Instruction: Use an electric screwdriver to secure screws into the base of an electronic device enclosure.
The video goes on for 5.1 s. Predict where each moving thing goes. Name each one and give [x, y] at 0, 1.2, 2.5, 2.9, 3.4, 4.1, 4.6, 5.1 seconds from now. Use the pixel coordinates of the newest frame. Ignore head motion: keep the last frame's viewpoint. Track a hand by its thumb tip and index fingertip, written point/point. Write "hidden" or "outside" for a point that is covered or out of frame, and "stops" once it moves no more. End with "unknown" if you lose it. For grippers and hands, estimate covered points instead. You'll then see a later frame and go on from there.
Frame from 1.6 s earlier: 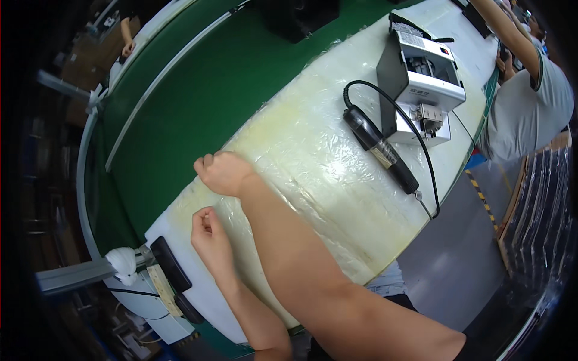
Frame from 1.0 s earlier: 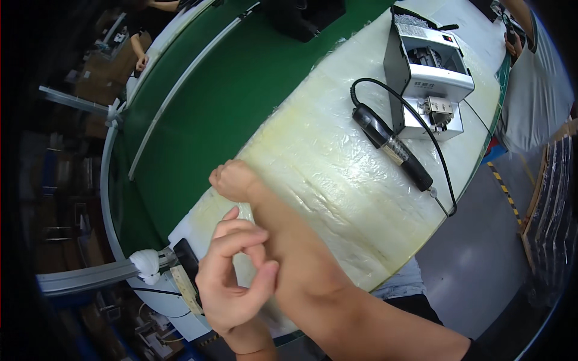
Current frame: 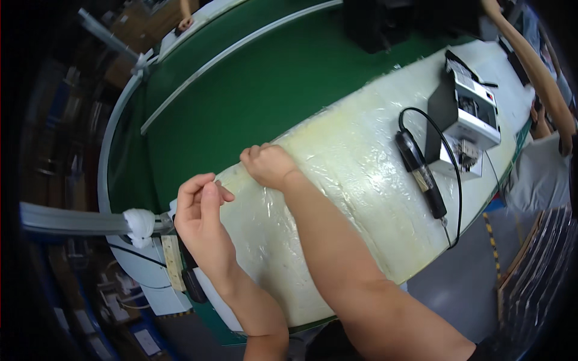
left hand: [209, 185]/[212, 175] [463, 314]/[464, 303] [409, 338]/[405, 330] [376, 286]/[374, 265] [376, 289]/[375, 276] [282, 216]/[269, 189] [294, 215]/[279, 193] [294, 216]/[281, 190]
right hand: [256, 164]/[253, 154] [271, 126]/[273, 123] [279, 113]/[275, 113] [312, 97]/[295, 99] [357, 68]/[363, 79] [507, 80]/[513, 126] [543, 142]/[536, 216] [553, 217]/[521, 256]

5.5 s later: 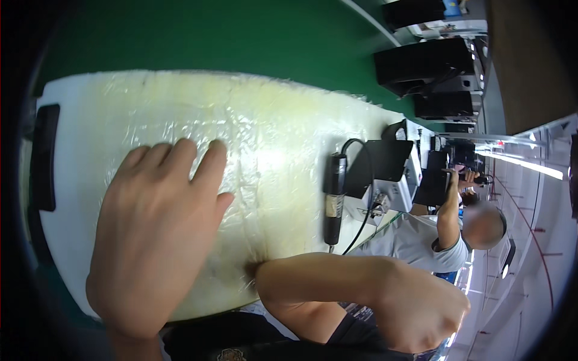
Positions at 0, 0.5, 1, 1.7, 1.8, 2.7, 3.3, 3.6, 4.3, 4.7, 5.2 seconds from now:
left hand: [206, 205]/[210, 154] [210, 198]/[207, 146] [190, 140]/[191, 107] [166, 72]/[185, 21] [102, 49]/[178, 0] unknown
right hand: [431, 309]/[410, 305] [435, 326]/[419, 307] [186, 58]/outside [165, 73]/outside [187, 59]/outside [333, 48]/[310, 15] [327, 45]/[267, 8] [375, 63]/outside [416, 111]/[359, 6] [415, 112]/[360, 11] [394, 90]/outside

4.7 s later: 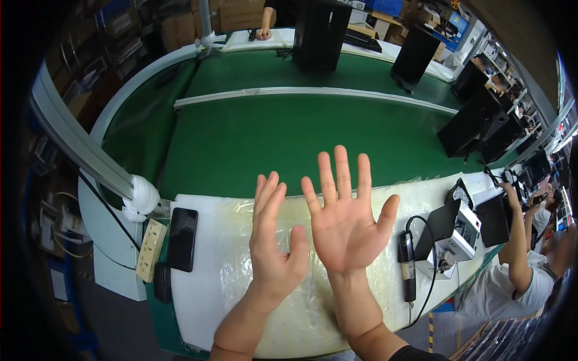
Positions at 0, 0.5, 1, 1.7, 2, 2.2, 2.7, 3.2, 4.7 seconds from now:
left hand: [299, 226]/[282, 186] [298, 230]/[291, 189] [229, 204]/[272, 169] [291, 221]/[295, 173] [354, 242]/[335, 192] [361, 245]/[351, 200] [367, 254]/[363, 213] [298, 265]/[301, 262] [216, 204]/[244, 248]
right hand: [404, 196]/[361, 151] [391, 189]/[355, 148] [399, 189]/[372, 153] [317, 207]/[305, 167] [337, 187]/[294, 165] [352, 188]/[306, 158] [375, 195]/[330, 156] [311, 218]/[332, 185] [279, 232]/[270, 195]

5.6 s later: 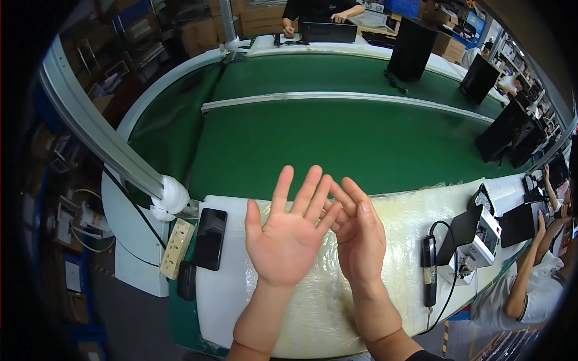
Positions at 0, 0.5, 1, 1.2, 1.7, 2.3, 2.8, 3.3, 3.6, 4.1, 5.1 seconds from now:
left hand: [250, 199]/[288, 165] [269, 199]/[322, 173] [271, 198]/[325, 175] [268, 199]/[318, 172] [275, 203]/[324, 176] [299, 211]/[329, 188] [322, 213]/[340, 211] [321, 224]/[335, 245] [314, 222]/[329, 241] [284, 208]/[312, 240] [306, 221]/[322, 246]
right hand: [368, 199]/[344, 181] [359, 199]/[329, 189] [351, 202]/[331, 199] [349, 201]/[329, 194] [342, 205]/[327, 195] [346, 200]/[327, 192] [361, 194]/[338, 188] [331, 210]/[295, 212] [330, 209]/[297, 212] [354, 195]/[331, 196] [327, 213]/[300, 222]

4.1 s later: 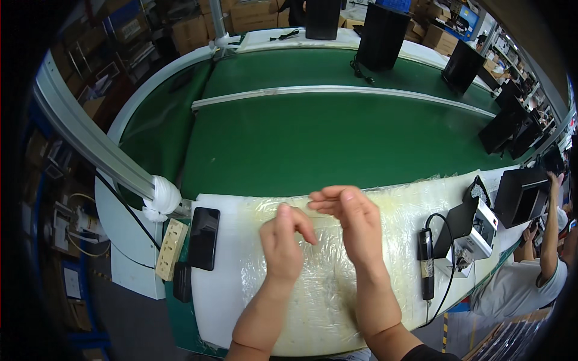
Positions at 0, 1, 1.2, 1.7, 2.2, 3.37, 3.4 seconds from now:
left hand: [276, 205]/[306, 237] [300, 218]/[316, 242] [302, 213]/[326, 218] [278, 215]/[302, 243] [294, 211]/[313, 244] [314, 217]/[321, 244] [315, 215]/[322, 242]
right hand: [349, 189]/[324, 191] [320, 208]/[294, 219] [322, 212]/[297, 219] [344, 198]/[314, 201] [333, 199]/[313, 203] [330, 206]/[297, 218] [331, 205]/[297, 216]

